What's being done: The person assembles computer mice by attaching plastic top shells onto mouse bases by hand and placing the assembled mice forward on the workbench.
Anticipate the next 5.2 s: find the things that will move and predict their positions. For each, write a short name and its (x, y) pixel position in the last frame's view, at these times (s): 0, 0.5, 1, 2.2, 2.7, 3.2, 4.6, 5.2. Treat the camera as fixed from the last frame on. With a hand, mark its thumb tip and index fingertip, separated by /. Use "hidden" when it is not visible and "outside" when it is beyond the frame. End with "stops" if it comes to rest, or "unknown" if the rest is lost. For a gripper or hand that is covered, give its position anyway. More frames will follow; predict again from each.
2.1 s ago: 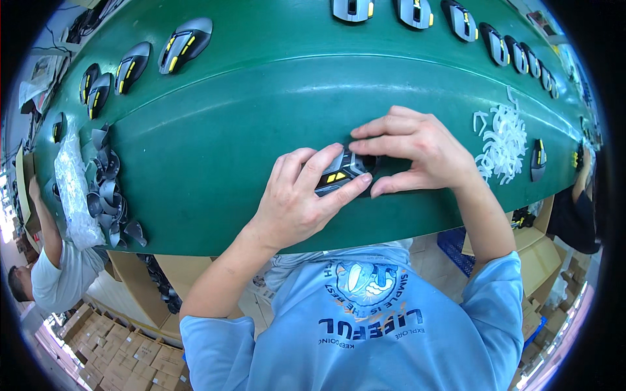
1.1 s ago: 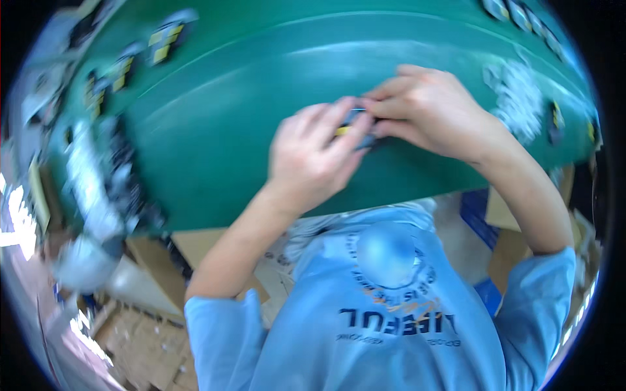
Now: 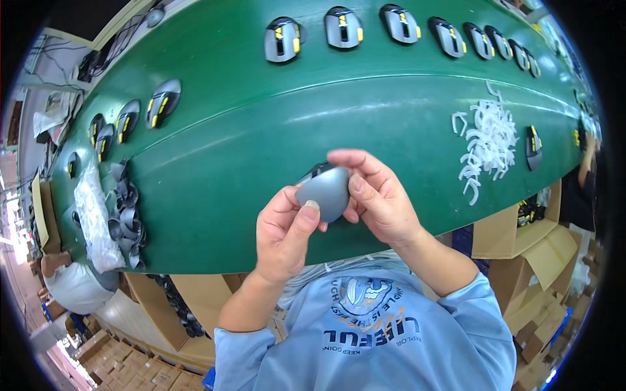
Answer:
gray and yellow mouse: (317, 176) (318, 197) (323, 193) (316, 192) (319, 201) (317, 206) (323, 200) (146, 95)
gray plastic top shell: (326, 193) (337, 170) (334, 187) (339, 181) (332, 189) (331, 197) (329, 188) (226, 136)
left hand: (306, 206)/(311, 201) (341, 208)/(315, 165) (333, 212)/(311, 160) (328, 183)/(285, 169) (317, 217)/(303, 180) (323, 227)/(304, 175) (324, 219)/(307, 174) (195, 73)/(167, 70)
right hand: (344, 189)/(325, 155) (344, 176)/(333, 155) (351, 203)/(329, 171) (347, 197)/(330, 159) (338, 198)/(325, 165) (344, 204)/(328, 176) (343, 203)/(329, 168) (401, 168)/(403, 155)

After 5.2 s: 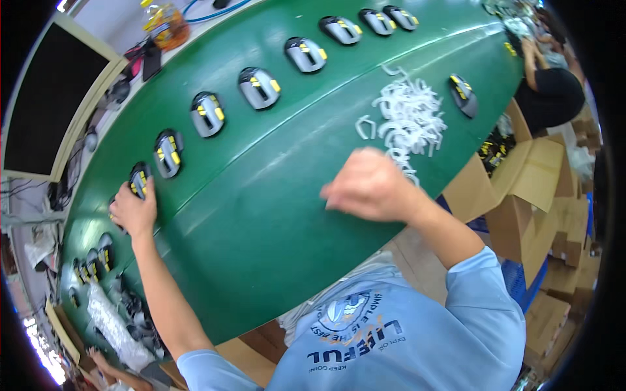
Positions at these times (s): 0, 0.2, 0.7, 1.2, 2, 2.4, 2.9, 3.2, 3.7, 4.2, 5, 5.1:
gray and yellow mouse: (140, 181) (145, 182) (275, 243) (275, 245) (250, 274) (250, 274) (275, 245) (272, 251) (276, 250) (269, 253) (271, 257) (245, 251)
gray plastic top shell: (187, 233) (162, 229) (114, 219) stops
gray plastic top shell: hidden hidden hidden hidden (146, 324) (241, 246) (284, 224) (291, 237) (292, 234) (286, 230) (279, 242) (252, 234)
translucent curved plastic strip: (363, 125) (363, 125) (319, 193) (285, 237) hidden hidden hidden hidden hidden hidden hidden hidden
left hand: (149, 180)/(126, 183) (152, 187)/(132, 186) (283, 253)/(253, 226) (294, 251)/(275, 222) (158, 318)/(148, 320) (220, 268)/(229, 257) (287, 262)/(260, 228) (291, 260)/(262, 229) (295, 258)/(264, 226) (283, 238)/(254, 233) (282, 266)/(256, 236) (255, 258)/(226, 233)
right hand: (333, 202)/(330, 190) (383, 125)/(389, 120) (326, 206)/(336, 188) (304, 244)/(281, 231) (343, 181)/(328, 155) (258, 254)/(235, 216) (300, 221)/(277, 205) (306, 244)/(281, 220) (306, 241)/(281, 218) (297, 242)/(273, 219) (298, 251)/(267, 229) (298, 247)/(271, 224)

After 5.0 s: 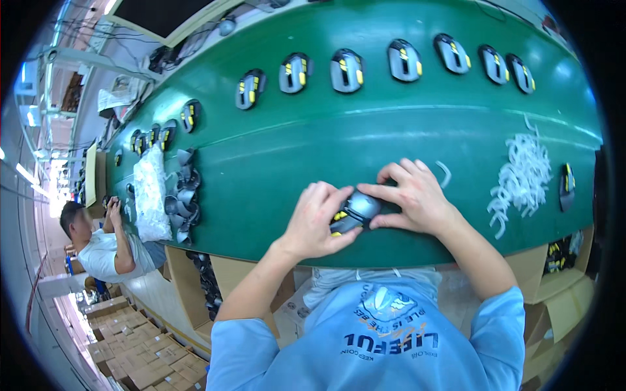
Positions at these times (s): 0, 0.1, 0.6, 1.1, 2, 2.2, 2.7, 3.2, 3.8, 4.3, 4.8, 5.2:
gray and yellow mouse: (352, 212) (332, 194) (203, 115) (180, 127) stops
gray and yellow mouse: (249, 89) (249, 89) (249, 89) (375, 202) (375, 203) (373, 200) (387, 200) (396, 181) (396, 181) (392, 193) (380, 203) (382, 203)
gray plastic top shell: (364, 204) (345, 183) (247, 142) (183, 119) stops
gray plastic top shell: hidden hidden hidden hidden hidden hidden hidden hidden (325, 186) (413, 176) (394, 201) (396, 200)
translucent curved plastic strip: (446, 173) (446, 173) (446, 173) (423, 176) (387, 203) (384, 198) hidden hidden hidden hidden hidden hidden
left hand: (353, 227)/(349, 187) (335, 205)/(324, 169) (249, 90)/(224, 95) (367, 223)/(361, 186) (377, 220)/(386, 184) (374, 217)/(381, 182) (393, 220)/(394, 189) (340, 199)/(319, 165) (315, 206)/(314, 204) (370, 217)/(377, 174) (385, 219)/(381, 172) (380, 217)/(379, 177)
right hand: (376, 222)/(364, 186) (379, 218)/(370, 183) (395, 213)/(388, 199) (430, 187)/(430, 180) (403, 213)/(393, 200) (407, 211)/(392, 197) (418, 229)/(400, 197) (428, 217)/(420, 170) (375, 218)/(368, 170) (423, 176)/(415, 153) (398, 218)/(389, 184) (399, 217)/(388, 184)

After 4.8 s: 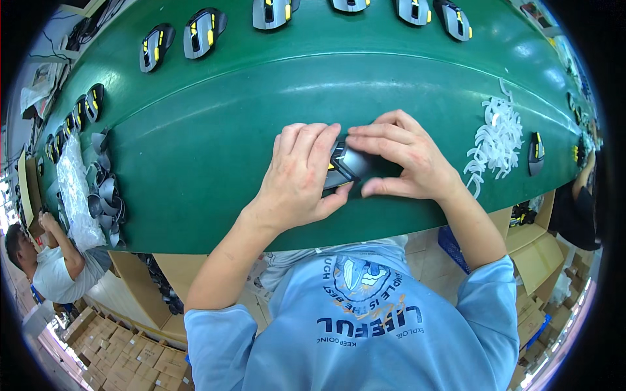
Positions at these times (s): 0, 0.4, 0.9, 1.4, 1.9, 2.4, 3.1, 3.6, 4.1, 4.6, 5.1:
gray and yellow mouse: (337, 164) (340, 163) (336, 161) (315, 157) (313, 151) (203, 55) (154, 74) stops
gray and yellow mouse: (202, 32) (202, 32) (202, 32) (202, 32) (202, 32) (202, 32) (238, 111) (330, 166) (322, 161) (321, 154) (324, 155)
gray plastic top shell: (358, 161) (357, 158) (351, 157) (338, 147) (327, 143) (209, 44) (160, 59) stops
translucent curved plastic strip: hidden hidden hidden hidden hidden hidden hidden (484, 114) (345, 156) (343, 155) (344, 150)
left hand: (345, 183)/(339, 127) (339, 181)/(335, 133) (338, 179)/(333, 130) (340, 157)/(289, 139) (334, 157)/(302, 129) (199, 48)/(162, 56) (226, 130)/(195, 100) (318, 175)/(299, 133) (331, 182)/(320, 132) (329, 176)/(340, 132) (329, 178)/(339, 129)
right hand: (363, 182)/(351, 141) (362, 179)/(347, 140) (361, 178)/(346, 136) (352, 173)/(344, 130) (338, 173)/(332, 126) (364, 163)/(363, 126) (479, 129)/(478, 119) (477, 108)/(480, 104) (357, 163)/(349, 158) (354, 167)/(347, 155) (349, 167)/(348, 141)

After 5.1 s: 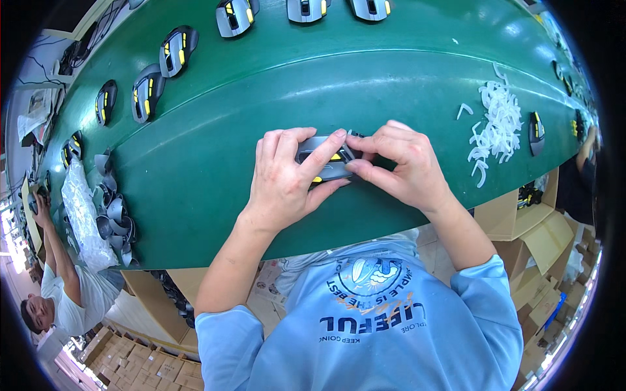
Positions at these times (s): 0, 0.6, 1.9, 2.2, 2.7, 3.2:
gray plastic top shell: hidden hidden hidden hidden (138, 161) (354, 171)
left hand: (335, 180)/(340, 131) (337, 180)/(333, 125) (348, 170)/(352, 142) (192, 131)/(157, 120) (137, 160)/(140, 162) (353, 196)/(318, 131)
right hand: (354, 168)/(350, 142) (353, 173)/(351, 143) (371, 157)/(365, 124) (374, 148)/(371, 112) (388, 161)/(382, 142) (373, 181)/(361, 144)

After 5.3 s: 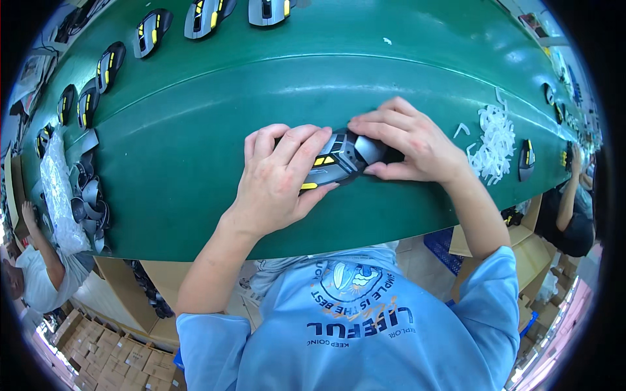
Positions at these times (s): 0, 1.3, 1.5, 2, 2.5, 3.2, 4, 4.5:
gray and yellow mouse: (333, 160) (336, 160) (336, 160) (333, 159) (346, 177) (314, 153) (294, 1) (294, 1)
gray and yellow mouse: (206, 16) (206, 16) (206, 16) (206, 16) (206, 16) (206, 16) (207, 103) (337, 154)
gray plastic top shell: (370, 148) (369, 154) (364, 156) (360, 153) (350, 151) (337, 148) outside outside
translucent curved plastic strip: (462, 128) (462, 128) (462, 128) (462, 128) (462, 128) (462, 128) (462, 128) (372, 154)
left hand: (325, 184)/(327, 130) (329, 183)/(332, 131) (329, 183)/(332, 134) (325, 183)/(330, 130) (452, 89)/(428, 16) (316, 174)/(305, 120) (221, 113)/(186, 62) (319, 175)/(353, 152)
right hand: (371, 166)/(349, 127) (369, 173)/(360, 129) (367, 177)/(352, 136) (361, 175)/(352, 135) (358, 175)/(355, 128) (342, 170)/(326, 125) (469, 142)/(473, 133) (382, 144)/(388, 137)

